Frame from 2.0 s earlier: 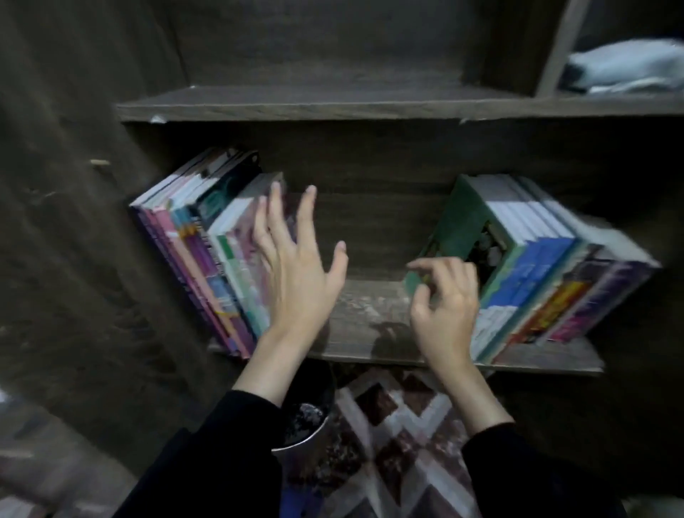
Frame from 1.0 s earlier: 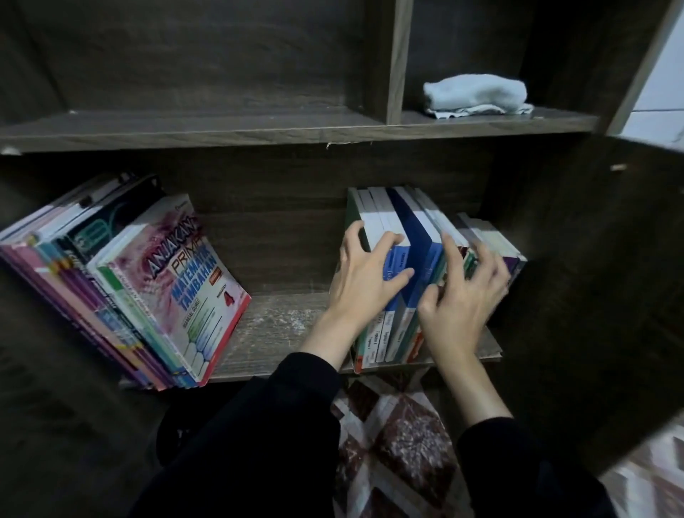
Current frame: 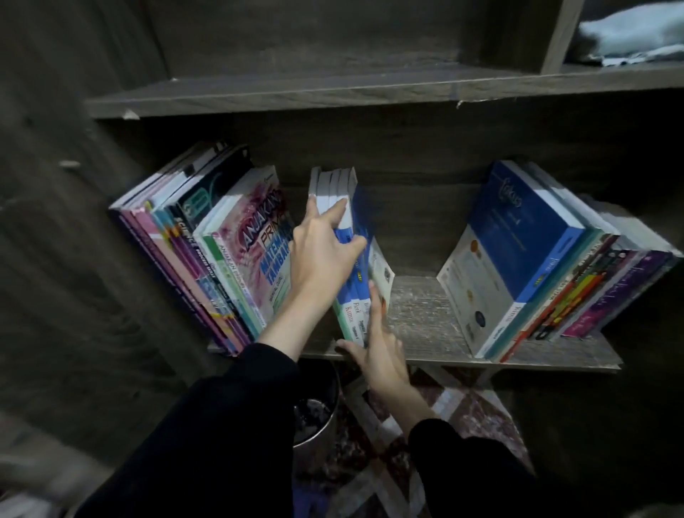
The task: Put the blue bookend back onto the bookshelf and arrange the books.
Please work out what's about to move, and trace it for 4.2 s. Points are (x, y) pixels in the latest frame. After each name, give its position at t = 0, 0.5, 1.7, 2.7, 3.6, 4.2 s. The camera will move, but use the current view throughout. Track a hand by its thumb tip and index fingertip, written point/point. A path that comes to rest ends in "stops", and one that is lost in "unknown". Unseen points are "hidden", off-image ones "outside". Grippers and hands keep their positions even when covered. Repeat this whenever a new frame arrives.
bunch of blue-and-white textbooks with a green book: (351, 254) (297, 254) (284, 255) (289, 259) stops
bunch of textbooks with blue and dark Hot Tips covers: (524, 262) (524, 262) (524, 262) (528, 243) (508, 251) (433, 253)
left hand: (357, 230)/(341, 188) (280, 224)/(264, 200) (284, 339)/(209, 306) (553, 282)/(556, 203) (559, 263)/(547, 204) (455, 254)/(440, 206)
right hand: (339, 340)/(376, 281) (277, 353)/(306, 278) (320, 266)/(331, 263) (599, 228)/(639, 197) (546, 276)/(541, 238) (408, 323)/(455, 257)

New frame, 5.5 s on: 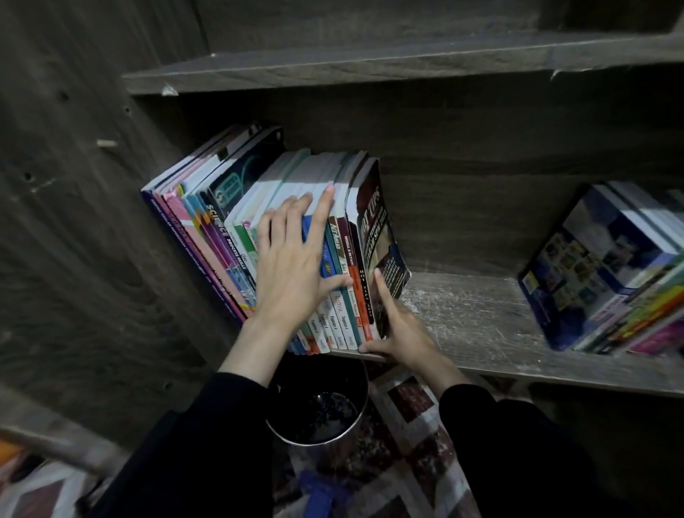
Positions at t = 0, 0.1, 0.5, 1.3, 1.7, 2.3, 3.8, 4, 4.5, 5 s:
bunch of blue-and-white textbooks with a green book: (312, 240) (312, 241) (311, 238) (290, 263) stops
bunch of textbooks with blue and dark Hot Tips covers: (358, 251) (358, 251) (358, 253) (336, 251) stops
bunch of small colourful comic books: (598, 267) (598, 267) (598, 267) (607, 266) (599, 261) (503, 270) (393, 254) (395, 257) (380, 251) (380, 251)
bunch of small yellow, black and white paperbacks: (654, 304) (654, 304) (654, 304) (654, 304) (654, 304) (654, 304) (654, 304) (654, 304) (654, 304) (662, 260)
thick purple novel with a thin grey book: (665, 333) (665, 333) (665, 333) (665, 333) (665, 333) (665, 333) (665, 333) (665, 333) (665, 333) outside
left hand: (357, 282)/(320, 185) (365, 273)/(319, 187) (361, 270)/(319, 199) (642, 289)/outside (664, 290)/outside (555, 256)/(546, 242) (378, 256)/(401, 217) (380, 258)/(397, 221) (540, 303)/(536, 232) outside
right hand: (358, 349)/(380, 267) (358, 347)/(380, 267) (358, 351)/(381, 273) outside outside (529, 335)/(555, 276) (391, 327)/(416, 269) (392, 332)/(415, 269) (659, 304)/(640, 280) outside

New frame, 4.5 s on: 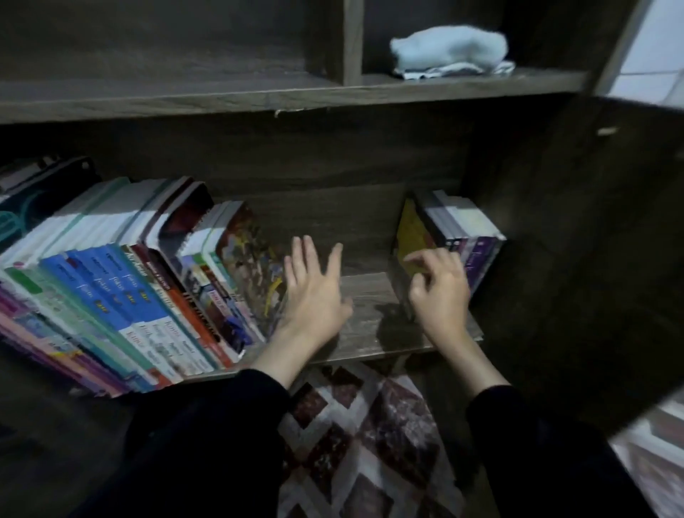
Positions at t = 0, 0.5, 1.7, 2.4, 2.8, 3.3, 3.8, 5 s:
bunch of small colourful comic books: (233, 272) (233, 272) (233, 272) (233, 272) (217, 255) (221, 266) (215, 264) (220, 267)
bunch of small yellow, black and white paperbacks: (427, 240) (426, 245) (383, 269) (266, 267) (259, 277) stops
thick purple novel with a thin grey book: (477, 246) (472, 244) (448, 254) (297, 263) (288, 271) (294, 274) stops
left hand: (348, 293)/(336, 235) (456, 278)/(460, 206) (388, 245)/(369, 219) (273, 262)/(261, 223) (274, 286)/(243, 217) (279, 318)/(249, 236) (269, 332)/(257, 241) (261, 296)/(227, 218)
right hand: (421, 278)/(409, 262) (474, 275)/(476, 227) (446, 252)/(459, 222) (286, 270)/(293, 239) (276, 311)/(307, 242) (286, 338)/(316, 265) (287, 338)/(319, 266) (294, 340)/(324, 266)

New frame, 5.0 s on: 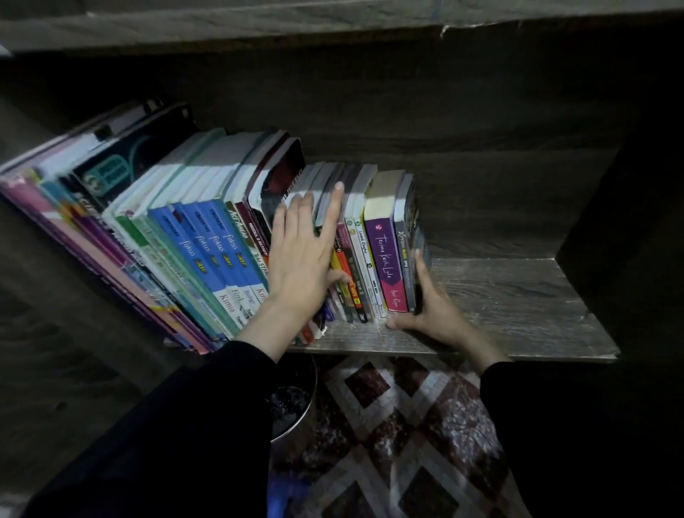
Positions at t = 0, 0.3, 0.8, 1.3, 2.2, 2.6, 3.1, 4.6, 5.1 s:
blue metal bookend: (278, 493) (278, 493) (278, 493) (278, 493) (273, 510) (326, 451) (332, 449) (500, 266) (494, 269)
left hand: (355, 273)/(335, 179) (356, 269)/(341, 183) (354, 271)/(339, 179) (316, 335)/(322, 311) (267, 497)/(263, 480) (297, 486)/(310, 467) (313, 472)/(317, 464) (416, 239)/(394, 188) (431, 212)/(413, 198)
right hand: (382, 324)/(420, 245) (356, 323)/(420, 257) (355, 317)/(420, 262) (347, 379)/(346, 339) (285, 492)/(282, 487) (347, 507)/(331, 478) (345, 485)/(331, 462) (528, 235)/(530, 216) (506, 258)/(519, 207)

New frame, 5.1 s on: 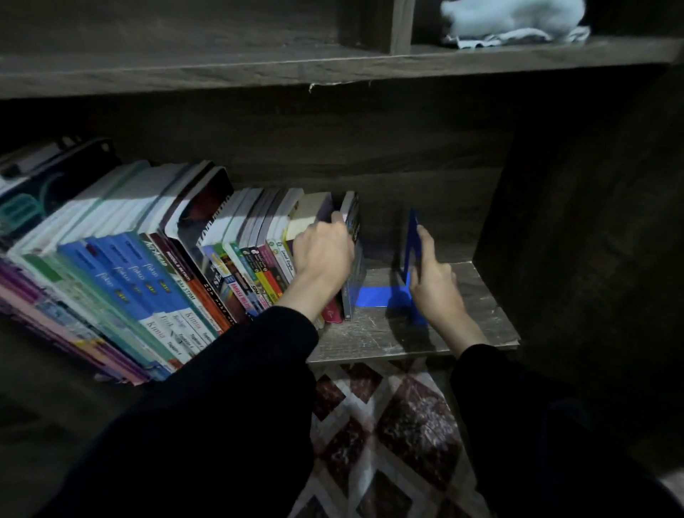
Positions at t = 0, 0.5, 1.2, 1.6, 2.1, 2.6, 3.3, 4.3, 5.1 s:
thick purple novel with a thin grey book: (333, 256) (330, 263) (325, 267) (326, 264) (326, 261) (320, 261) stops
blue metal bookend: (408, 276) (373, 273) (360, 271) stops
left hand: (347, 229)/(332, 218) (343, 236)/(317, 230) (336, 282)/(317, 210) (331, 280)/(309, 216) (337, 277)/(316, 212) (279, 316)/(257, 301) (185, 357)/(186, 338) (187, 354)/(60, 345) (176, 367)/(45, 342)
right hand: (416, 265)/(422, 221) (378, 262)/(381, 220) (357, 290)/(371, 258) (329, 333)/(347, 305) (321, 327)/(356, 300) (296, 337)/(334, 299) (246, 374)/(236, 354) (230, 356)/(248, 330) (223, 359)/(239, 331)

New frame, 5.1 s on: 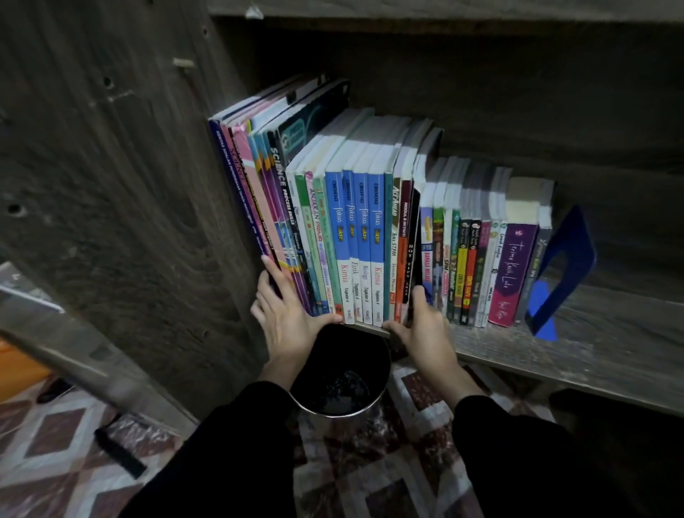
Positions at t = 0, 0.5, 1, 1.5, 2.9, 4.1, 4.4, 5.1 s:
bunch of small colourful comic books: (439, 244) (439, 244) (435, 237) (441, 234) (425, 236) (431, 219) stops
blue metal bookend: (559, 276) (559, 276) (559, 276) (559, 276) (560, 269) (632, 258) stops
left hand: (345, 315)/(260, 259) (366, 317)/(344, 292) (452, 298)/(415, 251) (456, 295)/(424, 252) (517, 335)/(515, 322) (487, 251)/(493, 178) (462, 259)/(492, 178) (452, 245)/(483, 180)
right hand: (385, 322)/(406, 301) (466, 333)/(485, 312) (494, 315)/(537, 262) (462, 312)/(525, 258) (551, 268)/(515, 275) (492, 268)/(503, 206) (474, 257)/(503, 210) (483, 264)/(503, 196)

